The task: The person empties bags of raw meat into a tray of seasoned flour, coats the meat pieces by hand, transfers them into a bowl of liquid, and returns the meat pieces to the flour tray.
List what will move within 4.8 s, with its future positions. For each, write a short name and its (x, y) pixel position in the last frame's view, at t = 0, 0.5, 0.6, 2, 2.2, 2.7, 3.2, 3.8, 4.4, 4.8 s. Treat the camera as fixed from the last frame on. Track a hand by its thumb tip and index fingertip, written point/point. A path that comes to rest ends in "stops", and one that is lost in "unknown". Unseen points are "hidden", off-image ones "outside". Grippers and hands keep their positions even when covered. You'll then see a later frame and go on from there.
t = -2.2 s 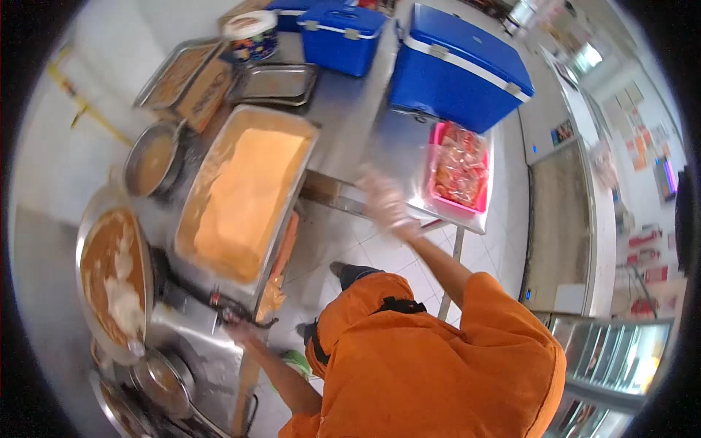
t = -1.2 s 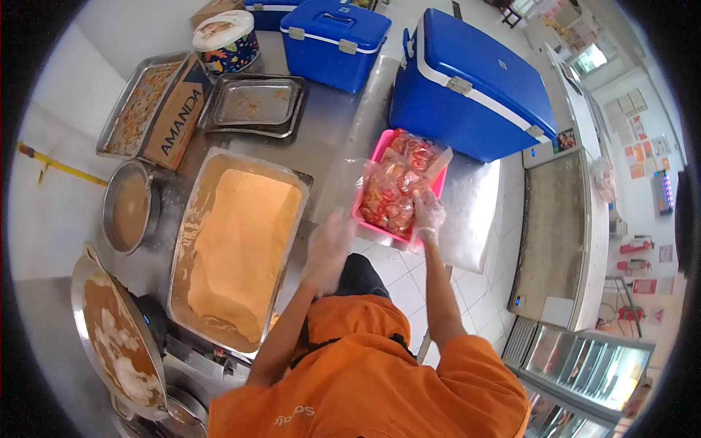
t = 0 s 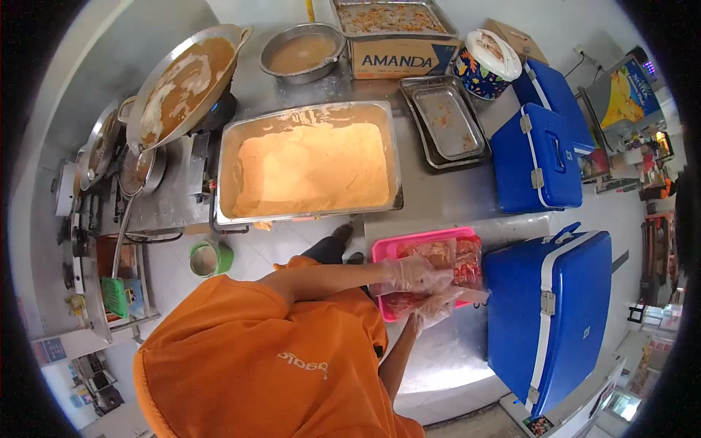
clear meat bag with red print: (422, 274) (427, 270) (429, 270) (465, 297) (456, 298) (451, 299) (449, 271) (317, 165) (301, 151) (295, 132)
left hand: (438, 289)/(443, 280) (433, 313)/(434, 300) (436, 320)/(440, 304) (453, 316)/(461, 309) (439, 319)/(453, 310) (467, 335)/(475, 325) (434, 299)/(451, 281) (289, 142)/(302, 141) (275, 143)/(286, 139) (266, 133)/(277, 131)
right hand: (452, 287)/(449, 286) (449, 291)/(441, 292) (444, 294)/(442, 293) (497, 353)/(481, 351) (482, 354)/(467, 350) (483, 336)/(478, 315) (456, 302)/(450, 280) (318, 157)/(330, 148) (302, 124)/(304, 129) (306, 101)/(311, 94)

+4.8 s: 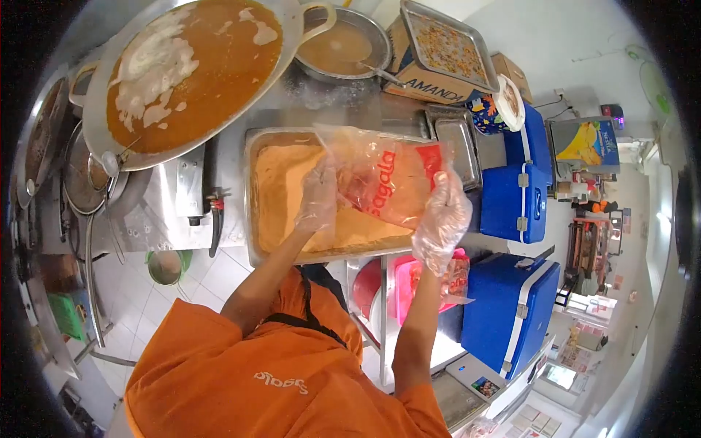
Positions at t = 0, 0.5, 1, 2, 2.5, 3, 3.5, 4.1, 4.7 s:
clear meat bag with red print: (381, 178) (403, 193) (472, 301) (453, 298) (446, 305) (455, 317) stops
clear meat bag with red print: (452, 278) (452, 278) (438, 294) (451, 307) (468, 317) (426, 290) (427, 283) (420, 270) (438, 270)
left hand: (333, 163)/(336, 156) (434, 229)/(448, 207) (461, 314)/(467, 306) (458, 307)/(453, 303) (452, 332)/(457, 316) (465, 283)/(462, 283) (455, 289)/(460, 272) (422, 307)/(418, 297) (404, 289)/(402, 286)
right hand: (440, 177)/(439, 164) (405, 226)/(402, 221) (438, 304)/(448, 299) (493, 306)/(478, 306) (518, 323)/(505, 323) (463, 291)/(454, 290) (462, 284)/(464, 282) (432, 295)/(425, 303) (498, 304)/(486, 301)

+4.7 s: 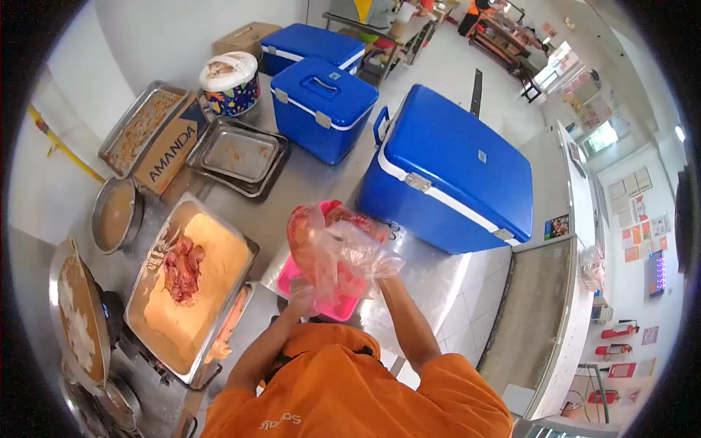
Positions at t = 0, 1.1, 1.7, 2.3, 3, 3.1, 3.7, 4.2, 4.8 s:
clear meat bag with red print: (318, 246) (330, 262) (324, 261) (347, 289) (338, 294) (336, 295) (381, 249) (346, 242) (189, 258)
left hand: (320, 288)/(318, 286) (331, 249)/(327, 249) (317, 280)/(318, 272) (310, 308)/(317, 294) (327, 304)/(317, 297) (321, 305)/(311, 300) (371, 255)/(364, 255) (354, 266)/(349, 253) (161, 269)/(164, 250)
right hand: (323, 239)/(322, 244) (338, 252)/(340, 242) (323, 250)/(320, 235) (372, 307)/(364, 297) (373, 306)/(360, 283) (372, 307)/(358, 284) (397, 227)/(385, 218) (361, 254)/(341, 245) (204, 246)/(211, 224)

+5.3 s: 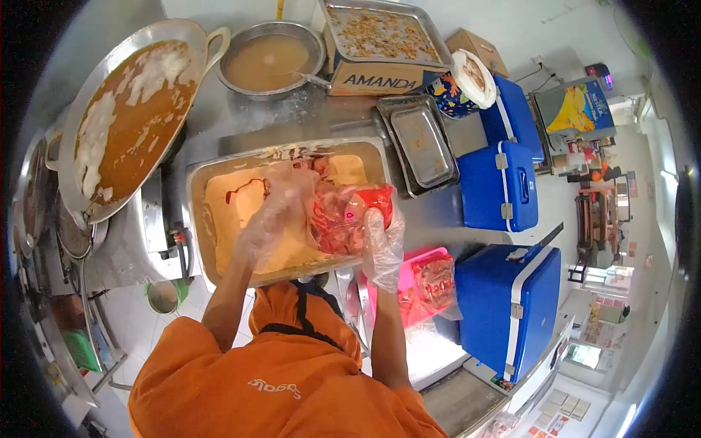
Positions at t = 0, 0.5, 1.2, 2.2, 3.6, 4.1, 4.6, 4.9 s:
clear meat bag with red print: (343, 214) (340, 201) (342, 198) (324, 208) (315, 221) (312, 224) (315, 242) (313, 229)
left hand: (285, 200)/(295, 188) (301, 200)/(303, 193) (287, 202)/(300, 200) (276, 212)/(278, 197) (297, 221)/(295, 206) (283, 207)/(290, 204) (313, 230)/(322, 230) (300, 237)/(306, 221)
right hand: (372, 205)/(365, 192) (382, 187)/(369, 186) (419, 181)/(394, 177) (394, 180)/(370, 183) (320, 234)/(327, 225) (326, 232)/(334, 229) (315, 258)/(321, 250) (318, 224)/(319, 223)

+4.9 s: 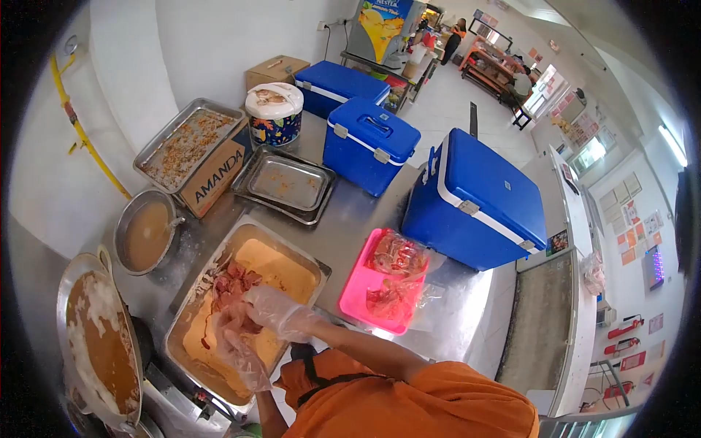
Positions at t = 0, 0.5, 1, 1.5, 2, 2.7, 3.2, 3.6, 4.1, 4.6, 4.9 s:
clear meat bag with red print: (241, 315) (231, 304) (232, 308) (255, 280) (399, 290) (379, 286) (375, 286) (376, 287) (392, 258) stops
clear meat bag with red print: (399, 255) (399, 255) (399, 255) (399, 255) (399, 255) (400, 258) (399, 258) (416, 250) (389, 268) (381, 275) (370, 278)
left hand: (231, 327)/(232, 315) (233, 327)/(232, 319) (202, 327)/(207, 319) (229, 307)/(230, 301) (408, 308)/(414, 289) (386, 313)/(385, 300) (383, 309)/(380, 300) (393, 295)/(388, 281) (400, 275)/(393, 265) (385, 270)/(386, 261) (374, 291)/(380, 277)
right hand: (243, 310)/(247, 308) (237, 291)/(243, 293) (242, 248)/(242, 251) (303, 240)/(300, 242) (415, 267)/(431, 260) (431, 251)/(431, 264) (431, 249)/(424, 261) (424, 233)/(422, 242) (401, 261)/(409, 260) (388, 264)/(386, 262) (383, 258)/(383, 273)

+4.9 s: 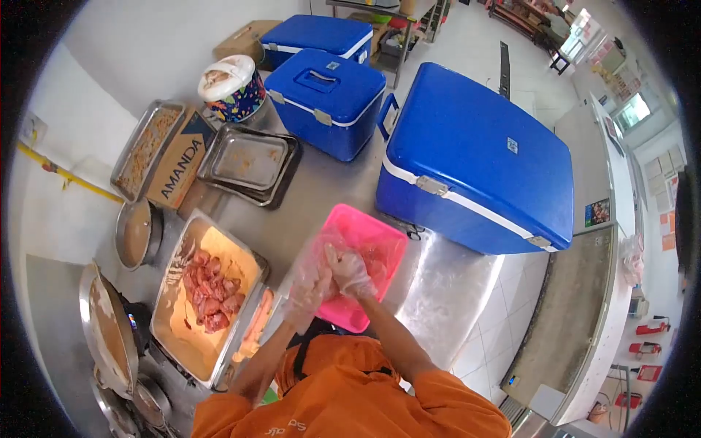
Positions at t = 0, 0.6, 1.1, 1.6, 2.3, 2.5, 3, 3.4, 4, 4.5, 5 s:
clear meat bag with red print: (326, 266) (324, 325) (334, 299) (348, 286) (338, 270) (346, 275) (344, 286) (377, 238) (299, 274) (191, 280) (176, 282)
left hand: (321, 285)/(326, 270) (296, 336)/(295, 330) (323, 311)/(323, 300) (354, 297)/(348, 280) (330, 263)/(331, 262) (347, 269)/(346, 260) (348, 300)/(342, 291) (388, 236)/(377, 264) (215, 291)/(236, 288) (140, 295)/(153, 284) (151, 301)/(162, 295)
right hand: (327, 249)/(335, 263) (362, 320)/(349, 325) (352, 299)/(351, 295) (355, 288)/(344, 294) (352, 303)/(351, 289) (362, 308)/(345, 288) (376, 287)/(372, 294) (402, 267)/(384, 259) (334, 265)/(326, 243) (166, 269)/(176, 261) (132, 276)/(139, 273)

